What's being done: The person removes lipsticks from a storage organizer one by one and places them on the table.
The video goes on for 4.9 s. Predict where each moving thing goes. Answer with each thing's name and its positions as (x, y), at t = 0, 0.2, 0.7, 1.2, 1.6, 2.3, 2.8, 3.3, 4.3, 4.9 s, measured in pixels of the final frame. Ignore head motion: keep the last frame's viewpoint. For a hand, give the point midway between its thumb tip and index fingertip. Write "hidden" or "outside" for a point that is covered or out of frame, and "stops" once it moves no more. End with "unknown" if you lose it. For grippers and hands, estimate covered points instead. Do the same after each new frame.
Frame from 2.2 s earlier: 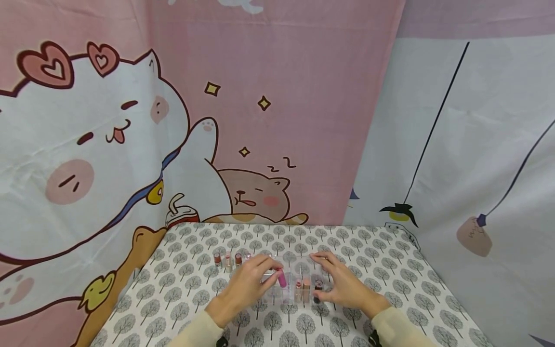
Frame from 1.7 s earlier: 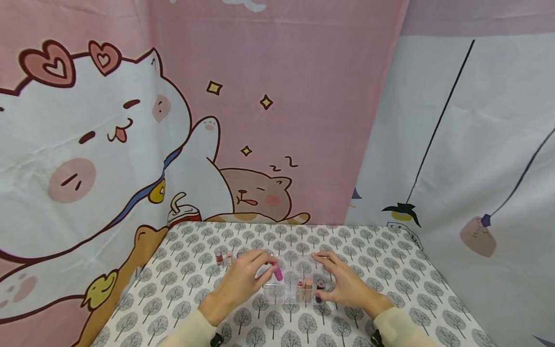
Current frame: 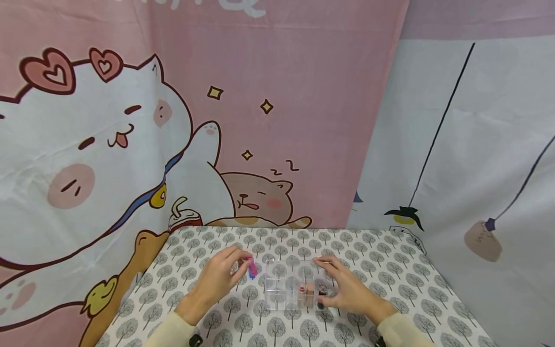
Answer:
bright pink lipstick: (252, 267) (252, 269) (250, 272) stops
left hand: (256, 263) (256, 263) (255, 268) (256, 274) (257, 274) (257, 273) (256, 270) (259, 265) (282, 274) (298, 282)

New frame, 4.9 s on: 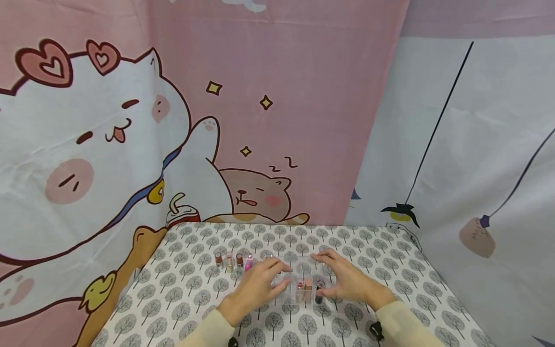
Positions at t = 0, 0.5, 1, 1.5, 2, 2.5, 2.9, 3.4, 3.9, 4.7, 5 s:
clear gold lipstick with red top: (300, 292) (300, 292) (300, 292) (300, 292) (300, 291) (299, 288) (297, 285) (296, 283) (291, 280) (278, 277) (273, 275)
left hand: (297, 277) (305, 282) (308, 283) (308, 284) (308, 284) (307, 281) (306, 279) (304, 276) (299, 275) (284, 270) (279, 267)

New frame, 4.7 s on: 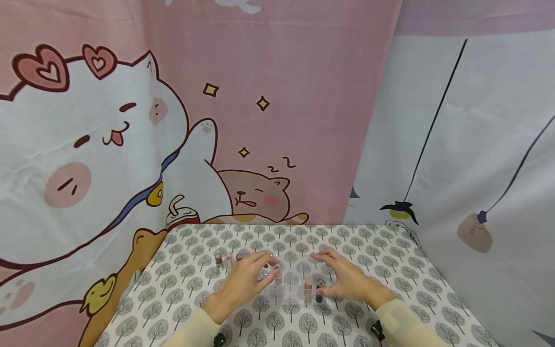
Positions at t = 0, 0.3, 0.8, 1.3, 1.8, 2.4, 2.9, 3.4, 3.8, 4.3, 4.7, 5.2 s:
clear gold lipstick with red top: (278, 277) (273, 275) (262, 272) (255, 273) (249, 276) (243, 275) (240, 275) stops
left hand: (284, 270) (279, 267) (267, 265) (260, 265) (254, 268) (248, 269) (244, 269) stops

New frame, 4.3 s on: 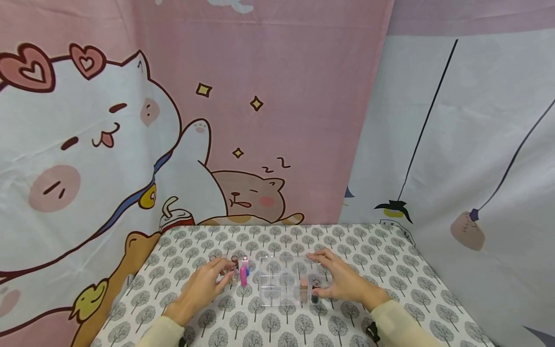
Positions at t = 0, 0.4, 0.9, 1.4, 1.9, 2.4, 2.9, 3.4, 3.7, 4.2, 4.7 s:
left hand: (239, 272) (239, 270) (239, 269) (240, 265) (253, 266) (270, 269) (287, 273) (300, 278) (307, 281) (312, 285) (312, 285)

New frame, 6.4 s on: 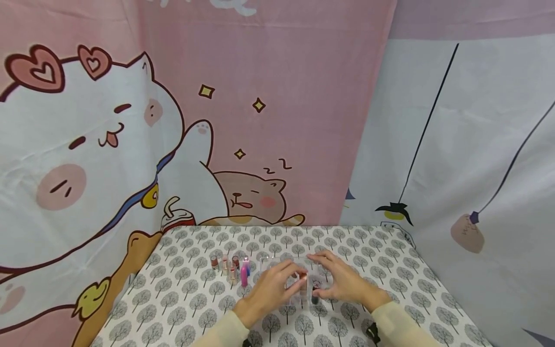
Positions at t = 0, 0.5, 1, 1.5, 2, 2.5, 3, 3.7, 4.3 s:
rose-gold square lipstick: (303, 284) (298, 280) (289, 277) (278, 277) (263, 278) (253, 280) (244, 283) (232, 282) (224, 278)
left hand: (312, 279) (307, 275) (298, 272) (287, 272) (272, 272) (260, 274) (251, 278) (240, 277) (232, 273)

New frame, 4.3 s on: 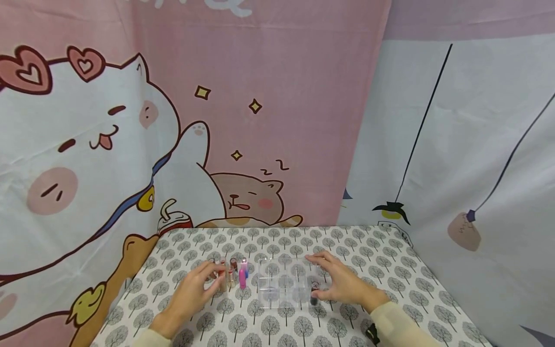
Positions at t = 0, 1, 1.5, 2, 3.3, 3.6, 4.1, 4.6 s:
left hand: (230, 275) (229, 273) (227, 272) (225, 271) (254, 269) (269, 271) (294, 276) (309, 279)

